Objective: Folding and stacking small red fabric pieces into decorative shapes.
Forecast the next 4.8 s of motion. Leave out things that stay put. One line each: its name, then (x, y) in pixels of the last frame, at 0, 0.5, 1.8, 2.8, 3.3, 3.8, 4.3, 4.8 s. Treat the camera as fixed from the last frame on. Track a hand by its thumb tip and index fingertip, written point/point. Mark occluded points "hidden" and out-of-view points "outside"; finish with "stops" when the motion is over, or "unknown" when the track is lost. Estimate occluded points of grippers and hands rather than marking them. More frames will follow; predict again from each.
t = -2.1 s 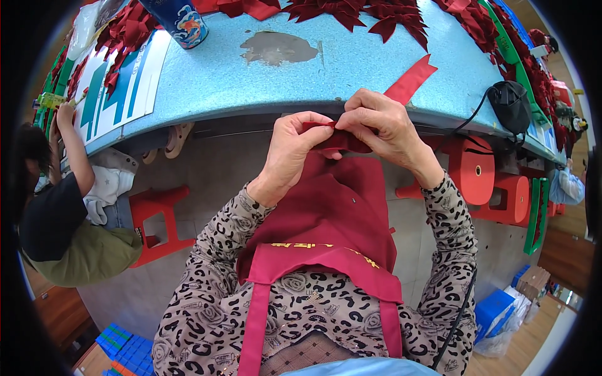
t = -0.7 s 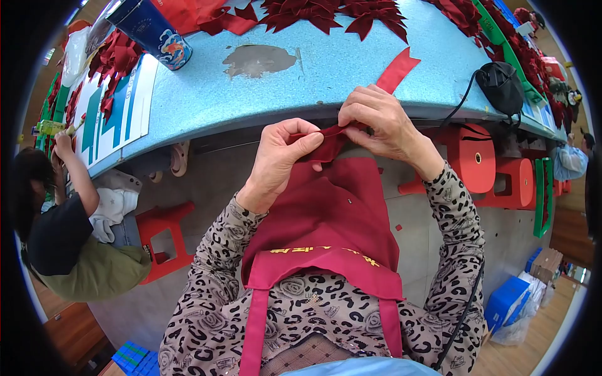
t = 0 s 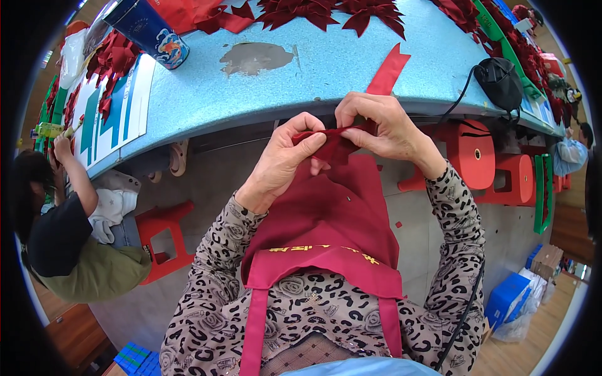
red velvet ribbon strip: (335, 144) (332, 141) (342, 153) (344, 163) (351, 153) (350, 136) (336, 127) (334, 140)
left hand: (323, 135)/(323, 135) (319, 134)/(321, 134) (331, 145)/(329, 147) (334, 158)/(331, 162) (341, 157)/(335, 160) (335, 143)/(329, 147) (319, 131)/(316, 133) (322, 136)/(319, 138)
right hand: (350, 133)/(352, 124) (352, 108)/(354, 100) (358, 141)/(358, 128) (363, 152)/(362, 148) (375, 139)/(373, 134) (384, 102)/(377, 94) (396, 49)/(379, 40) (343, 131)/(332, 118)

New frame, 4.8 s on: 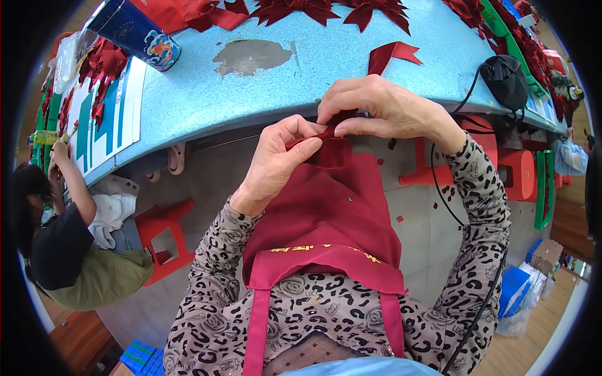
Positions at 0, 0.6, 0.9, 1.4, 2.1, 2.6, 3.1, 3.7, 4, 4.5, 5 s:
left hand: (318, 140)/(316, 142) (320, 141)/(321, 140) (320, 142)/(321, 141) (320, 149)/(317, 145) (314, 144)/(311, 139) (316, 147)/(313, 137) (318, 141)/(315, 133) (322, 144)/(314, 127) (322, 146)/(314, 129) (324, 150)/(316, 127) (329, 155)/(321, 130)
right hand: (341, 134)/(329, 121) (335, 135)/(334, 127) (334, 131)/(341, 126) (334, 135)/(335, 129) (331, 137)/(331, 129) (325, 132)/(324, 128) (328, 124)/(328, 123) (336, 129)/(337, 122) (336, 132)/(339, 124) (341, 134)/(341, 127) (351, 135)/(346, 133)

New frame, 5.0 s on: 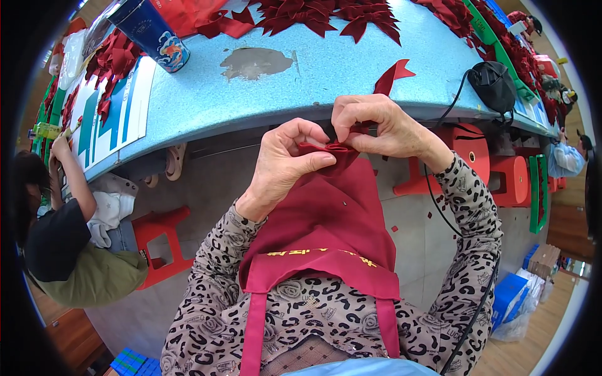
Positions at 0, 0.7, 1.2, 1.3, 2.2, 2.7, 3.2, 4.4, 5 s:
red velvet ribbon strip: (343, 154) (345, 161) (348, 160) (349, 158) (339, 129) (334, 112) (332, 117) (326, 127) (325, 131)
left hand: (332, 161)/(325, 137) (335, 169)/(334, 148) (338, 168)/(340, 155) (339, 169)/(340, 157) (325, 142)/(323, 132) (320, 131)/(315, 119) (320, 135)/(317, 125) (315, 139)/(314, 130) (314, 146)/(314, 138)
right hand: (353, 143)/(349, 141) (356, 144)/(348, 149) (362, 139)/(355, 147) (366, 136)/(362, 144) (362, 100)/(357, 93) (387, 43)/(380, 41) (338, 93)/(324, 87) (322, 115)/(324, 101) (318, 116)/(317, 113)

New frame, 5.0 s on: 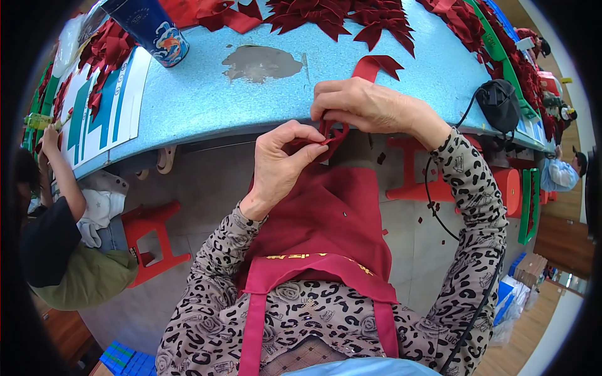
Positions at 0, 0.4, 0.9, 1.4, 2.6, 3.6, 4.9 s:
red velvet ribbon strip: (334, 134) (335, 136) (326, 135) (316, 135) (256, 137) (310, 85) (367, 51)
left hand: (323, 148)/(323, 141) (321, 144)/(323, 139) (317, 142)/(317, 137) (310, 139)/(310, 134) (258, 136)/(254, 132) (295, 93)/(301, 77) (341, 20)/(346, 7)
right hand: (328, 119)/(326, 116) (330, 125)/(329, 121) (321, 127)/(325, 119) (316, 126)/(322, 120) (270, 145)/(266, 137) (311, 102)/(317, 90) (398, 112)/(408, 102)

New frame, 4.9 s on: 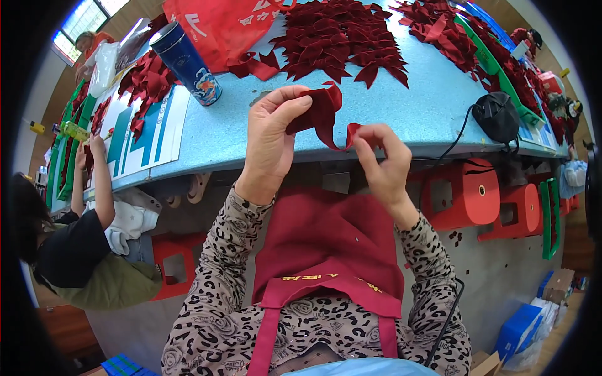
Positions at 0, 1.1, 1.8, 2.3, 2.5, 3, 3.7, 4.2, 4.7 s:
red velvet ribbon strip: (324, 111) (331, 92) (343, 88) (350, 97) (355, 110) (314, 126) (290, 136) (291, 145) (301, 150)
left hand: (302, 99)/(306, 88) (305, 64)/(309, 51) (319, 58)/(323, 48) (327, 66)/(337, 57) (336, 74)/(347, 66) (295, 92)/(305, 85) (276, 109)/(284, 102) (283, 121)/(287, 117) (292, 128)/(297, 123)
right hand: (353, 145)/(359, 137) (334, 162)/(340, 153) (361, 171)/(369, 164) (383, 154)/(388, 146) (354, 157)/(349, 136) (312, 177)/(303, 158) (288, 184)/(283, 179) (302, 197)/(289, 193) (295, 196)/(303, 204)

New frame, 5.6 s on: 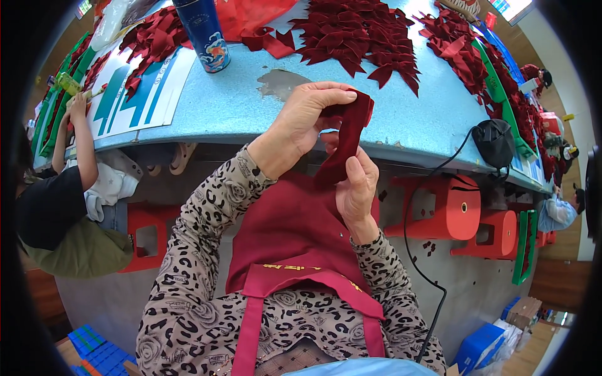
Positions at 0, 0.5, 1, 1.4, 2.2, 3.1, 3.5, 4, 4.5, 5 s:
red velvet ribbon strip: (353, 124) (344, 135) (335, 140) (333, 141) (340, 145) (341, 147) (345, 146) (338, 147) stops
left hand: (349, 94)/(354, 92) (336, 105)/(339, 102) (325, 112)/(328, 109) (321, 115)/(323, 112) (331, 120)/(337, 116) (335, 126)/(340, 122) (335, 126)/(340, 121) (331, 127)/(335, 124) stops
right hand: (350, 155)/(332, 140) (345, 160)/(341, 151) (344, 166)/(341, 160) (345, 163)/(342, 162) (325, 173)/(324, 156) (330, 168)/(328, 150) (331, 174)/(328, 164) (326, 171)/(323, 165) (332, 172)/(322, 165) (325, 171)/(320, 158)

